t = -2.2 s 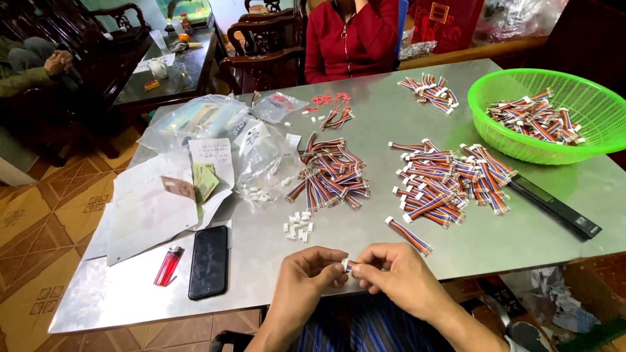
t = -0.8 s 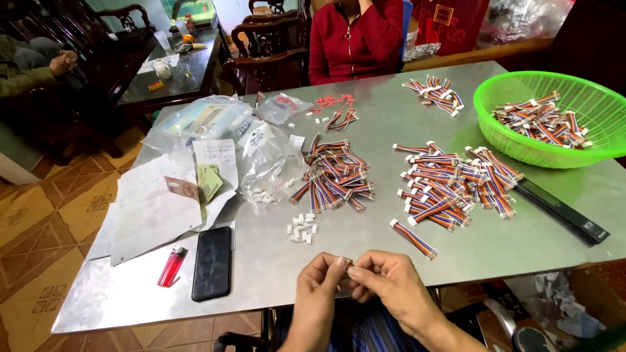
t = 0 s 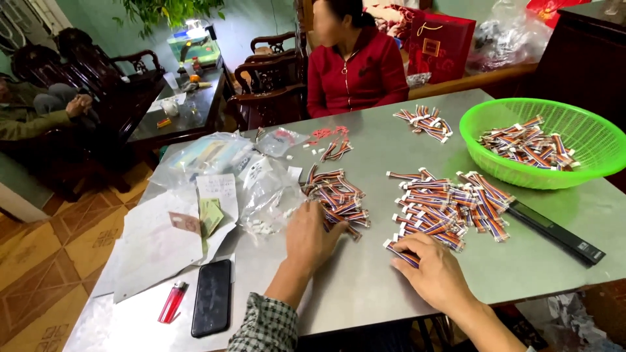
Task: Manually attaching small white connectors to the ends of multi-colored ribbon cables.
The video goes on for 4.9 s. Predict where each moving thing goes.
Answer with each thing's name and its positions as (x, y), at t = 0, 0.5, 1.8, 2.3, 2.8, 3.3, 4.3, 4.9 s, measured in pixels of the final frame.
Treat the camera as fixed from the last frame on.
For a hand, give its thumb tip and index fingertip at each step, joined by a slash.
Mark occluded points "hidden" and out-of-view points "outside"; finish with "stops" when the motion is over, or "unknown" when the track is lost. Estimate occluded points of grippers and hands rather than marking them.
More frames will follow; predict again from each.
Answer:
multi-colored ribbon cable: hidden (320, 212) (359, 283) (355, 320) (345, 302) (363, 283) (355, 290) (355, 294)
small white connector: hidden hidden hidden hidden hidden (305, 270) (339, 286) (343, 290)
left hand: (346, 223)/(321, 217) (319, 220)/(322, 226) (357, 306)/(355, 312) (346, 301)/(345, 298) (341, 293)/(339, 299) (324, 270)/(308, 265) (334, 283)/(342, 275) (339, 283)/(345, 281)
right hand: (395, 261)/(396, 251) (396, 262)/(395, 253) (349, 294)/(355, 303) (341, 303)/(357, 317) (343, 304)/(348, 316) (360, 287)/(360, 294) (356, 291)/(353, 299) (354, 294)/(351, 304)

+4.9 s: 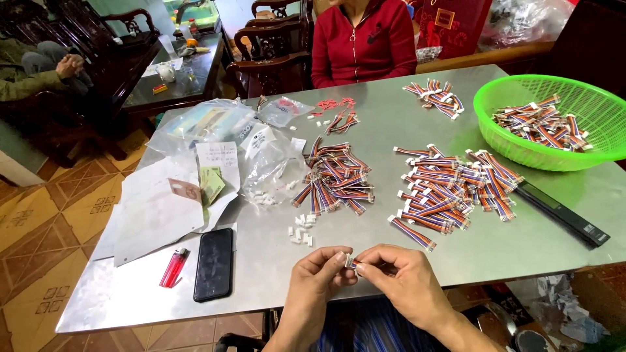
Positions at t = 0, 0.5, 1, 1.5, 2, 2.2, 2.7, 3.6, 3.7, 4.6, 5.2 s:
multi-colored ribbon cable: (360, 266) (362, 267) (361, 268) (361, 266) (360, 269) (357, 267) (355, 267) (411, 224) (413, 225) (412, 227) (414, 233)
multi-colored ribbon cable: hidden hidden hidden hidden hidden hidden hidden hidden hidden (299, 184) (366, 253)
small white connector: (348, 261) (352, 265) (352, 266) (352, 264) (351, 266) (351, 265) (352, 264) (394, 218) stops
left hand: (345, 254)/(350, 252) (349, 262)/(354, 257) (351, 267)/(355, 261) (350, 264)/(356, 261) (349, 265)/(354, 260) (345, 266)/(354, 261) (348, 258)/(353, 265) (306, 207)/(306, 200) (300, 202)/(291, 199) (290, 192)/(303, 183) (366, 273)/(351, 238)
right hand: (360, 265)/(356, 276) (361, 268)/(367, 284) (360, 269)/(362, 279) (357, 269)/(360, 278) (355, 270)/(354, 276) (354, 271)/(352, 275) (356, 270)/(352, 277) (402, 226)/(401, 223) (407, 229)/(408, 219) (403, 228)/(406, 219) (355, 264)/(359, 277)

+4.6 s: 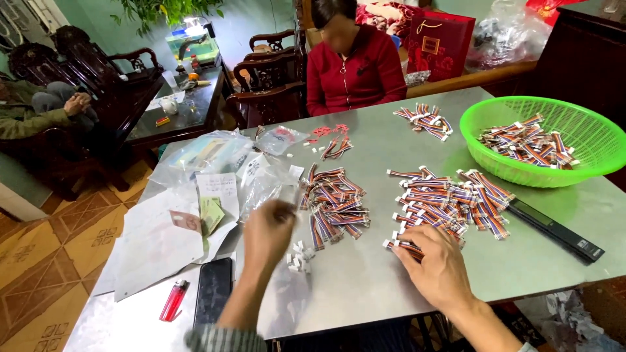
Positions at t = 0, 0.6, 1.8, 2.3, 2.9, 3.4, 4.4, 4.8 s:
multi-colored ribbon cable: (293, 210) (360, 277) (348, 297) (365, 277) (361, 282) (359, 280) (356, 285) (358, 288)
small white connector: hidden hidden hidden hidden hidden (333, 279) (347, 282) (348, 285)
left hand: (285, 218)/(297, 209) (361, 298)/(346, 263) (346, 289)/(344, 299) (320, 275)/(303, 275) (324, 279)/(326, 268) (332, 283)/(336, 274) (343, 277)/(348, 275) (346, 279)/(350, 277)
right hand: (397, 250)/(399, 240) (350, 289)/(354, 302) (348, 301)/(348, 311) (366, 284)/(365, 289) (361, 283)/(364, 294) (358, 282)/(355, 287) (358, 288)/(355, 296) (360, 288)/(356, 298)

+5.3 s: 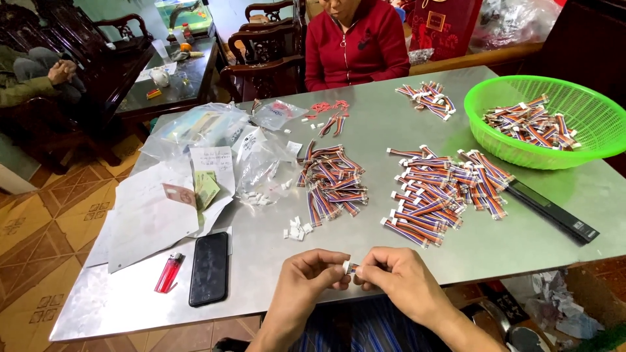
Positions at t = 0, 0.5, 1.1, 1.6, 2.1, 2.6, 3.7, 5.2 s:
multi-colored ribbon cable: (357, 269) (360, 271) (355, 269) (356, 270) (351, 269) (350, 272) (406, 225) (412, 236)
small white connector: (346, 267) (350, 269) (346, 268) (348, 267) (343, 265) hidden (391, 222) (389, 227)
left hand: (345, 268)/(349, 262) (347, 271)/(351, 263) (346, 267)/(351, 266) (347, 267)/(353, 263) (340, 264)/(345, 262) (348, 263)/(350, 275) (357, 191)/(362, 188) (354, 281)/(339, 262)
right hand: (358, 271)/(363, 284) (363, 274)/(366, 287) (353, 270)/(355, 277) (354, 274)/(355, 283) (348, 277)/(344, 274) (348, 273)/(351, 285) (396, 231)/(396, 222) (347, 269)/(353, 276)

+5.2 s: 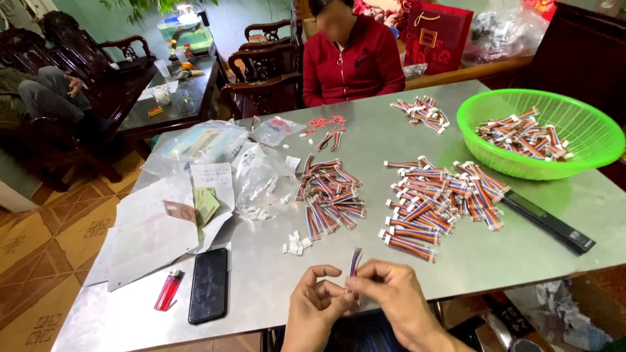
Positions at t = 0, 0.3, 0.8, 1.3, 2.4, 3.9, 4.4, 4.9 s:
multi-colored ribbon cable: (354, 269) (353, 277) (351, 303) (359, 312) (370, 259) (351, 277) (354, 280) (355, 283)
left hand: (354, 294)/(338, 276) (354, 298)/(340, 277) (347, 282)/(345, 279) (351, 284)/(351, 288) (306, 260)/(297, 257) (336, 268)/(342, 264) (340, 273)/(348, 270) (344, 286)/(349, 274)
right hand: (346, 283)/(352, 289) (346, 278)/(353, 285) (340, 287)/(351, 302) (345, 296)/(359, 305) (370, 261)/(368, 268) (352, 277)/(350, 287) (354, 280)/(359, 295) (355, 285)/(358, 297)

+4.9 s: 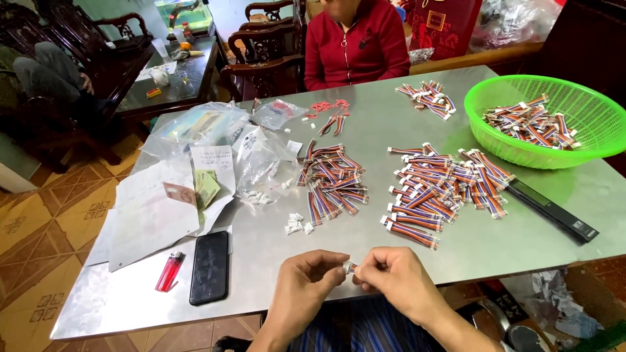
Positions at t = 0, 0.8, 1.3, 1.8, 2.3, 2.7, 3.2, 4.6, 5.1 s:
multi-colored ribbon cable: (357, 269) (357, 268) (354, 269) (350, 270) (351, 269) (350, 267) (408, 224) (410, 231) (410, 231)
small white connector: (346, 267) (348, 267) (347, 266) (347, 267) (346, 266) (344, 265) (386, 221) stops
left hand: (345, 271)/(350, 259) (345, 266)/(350, 263) (343, 266)/(351, 263) (343, 262)/(347, 273) (341, 258)/(342, 275) (341, 257)/(340, 272) (328, 221)/(305, 213) (356, 261)/(338, 243) (353, 277)/(336, 246)
right hand: (357, 271)/(359, 283) (353, 272)/(355, 280) (350, 270)/(351, 276) (349, 272)/(346, 284) (349, 266)/(352, 281) (347, 272)/(350, 282) (399, 228)/(401, 217) (347, 260)/(352, 269) (345, 266)/(350, 275)

